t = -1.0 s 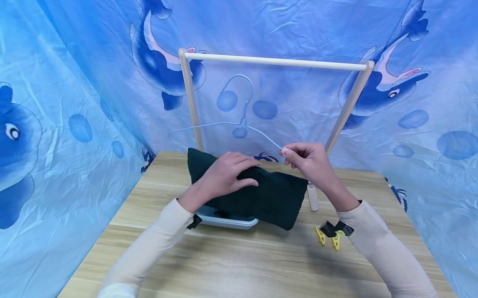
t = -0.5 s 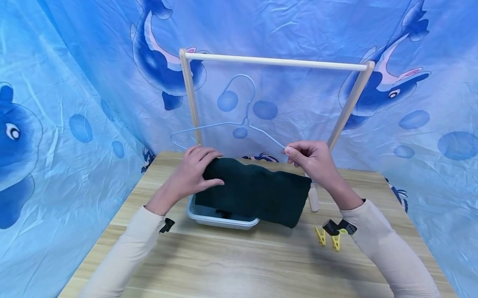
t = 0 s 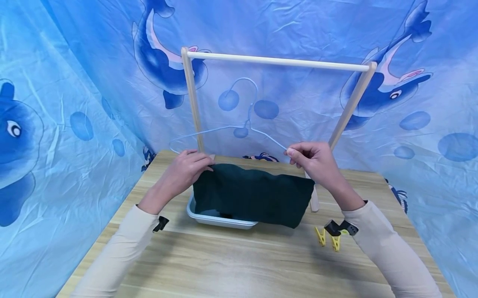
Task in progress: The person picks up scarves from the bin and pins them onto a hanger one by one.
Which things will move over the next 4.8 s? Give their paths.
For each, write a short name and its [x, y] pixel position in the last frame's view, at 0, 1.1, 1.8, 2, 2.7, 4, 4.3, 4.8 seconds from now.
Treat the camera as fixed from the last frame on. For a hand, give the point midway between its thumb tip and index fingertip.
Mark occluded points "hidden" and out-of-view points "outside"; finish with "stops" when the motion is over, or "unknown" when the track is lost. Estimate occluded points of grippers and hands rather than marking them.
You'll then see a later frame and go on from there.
left hand: [207, 167] [233, 172] [250, 175] [254, 177] [276, 180] [228, 171] [221, 173] [223, 167]

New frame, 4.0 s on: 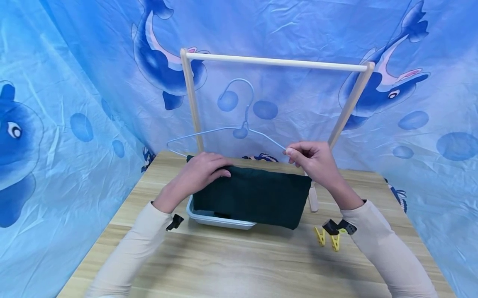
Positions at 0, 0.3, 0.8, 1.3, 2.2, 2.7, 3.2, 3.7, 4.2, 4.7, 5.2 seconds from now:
dark green scarf: [250, 195] [250, 196] [251, 195] [251, 192] [252, 191] [251, 193] [250, 193] [251, 193] [248, 189] stops
left hand: [228, 171] [221, 172] [222, 167] [201, 144] [197, 140] [194, 145] [192, 144] [192, 143] [189, 139] stops
right hand: [283, 151] [284, 153] [284, 151] [284, 149] [285, 148] [285, 148] [284, 150] [287, 152] [311, 154] [334, 176] [337, 205]

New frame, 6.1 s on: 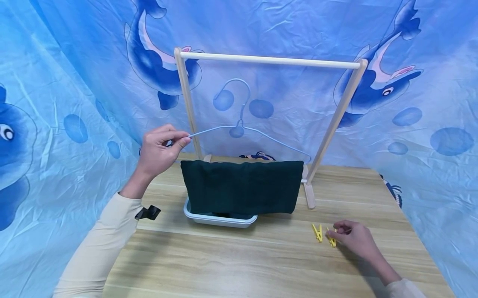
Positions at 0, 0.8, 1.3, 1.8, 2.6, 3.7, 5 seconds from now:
yellow clothespin: [332, 239] [336, 240] [339, 232] [331, 208] [304, 172] [244, 152] [191, 155]
right hand: [328, 233] [329, 235] [333, 225] [330, 204] [306, 172] [244, 150] [185, 152]

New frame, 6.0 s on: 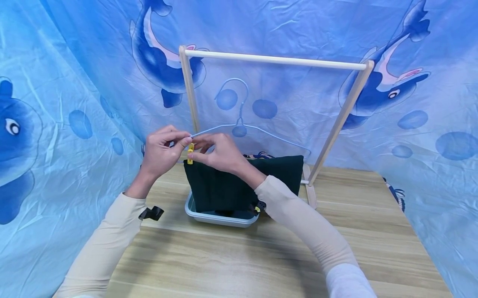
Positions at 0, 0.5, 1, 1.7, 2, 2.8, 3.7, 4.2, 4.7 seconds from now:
yellow clothespin: [318, 235] [318, 235] [318, 235] [318, 235] [318, 235] [320, 236] [320, 235] [322, 227] [324, 217]
right hand: [184, 149] [210, 147] [259, 157] [310, 189] [315, 204] [313, 228] [312, 234] [315, 223] [319, 213]

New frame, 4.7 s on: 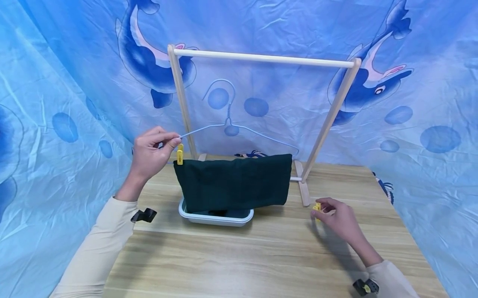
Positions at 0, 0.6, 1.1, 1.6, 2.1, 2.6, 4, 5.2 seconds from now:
yellow clothespin: [317, 212] [321, 186] [316, 162] [305, 151] [292, 152] [286, 156] stops
right hand: [312, 209] [318, 185] [317, 164] [307, 152] [292, 149] [285, 152] [280, 158] [270, 131]

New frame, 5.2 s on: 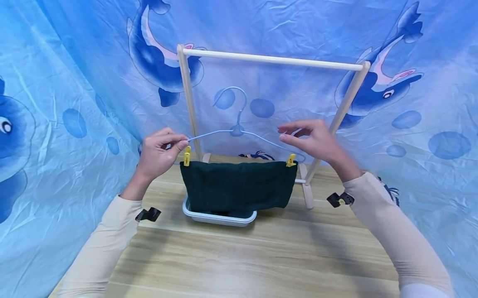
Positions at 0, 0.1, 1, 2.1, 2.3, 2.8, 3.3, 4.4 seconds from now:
light blue wire hanger: [238, 131] [238, 131] [239, 130] [251, 115] [260, 112] [281, 103] [298, 91] [327, 75]
dark green scarf: [239, 186] [239, 186] [239, 188] [251, 181] [259, 179] [278, 177] [293, 169] [318, 152]
yellow clothespin: [187, 156] [187, 156] [187, 157] [198, 141] [205, 137] [225, 128] [239, 116] [274, 96]
yellow clothespin: [291, 160] [291, 160] [291, 164] [306, 159] [315, 158] [338, 157] [356, 148] [374, 134]
left hand: [182, 142] [182, 142] [184, 142] [184, 124] [177, 116] [181, 117] [191, 118] [191, 124]
right hand: [277, 133] [272, 133] [264, 141] [278, 129] [287, 128] [310, 122] [329, 108] [352, 93]

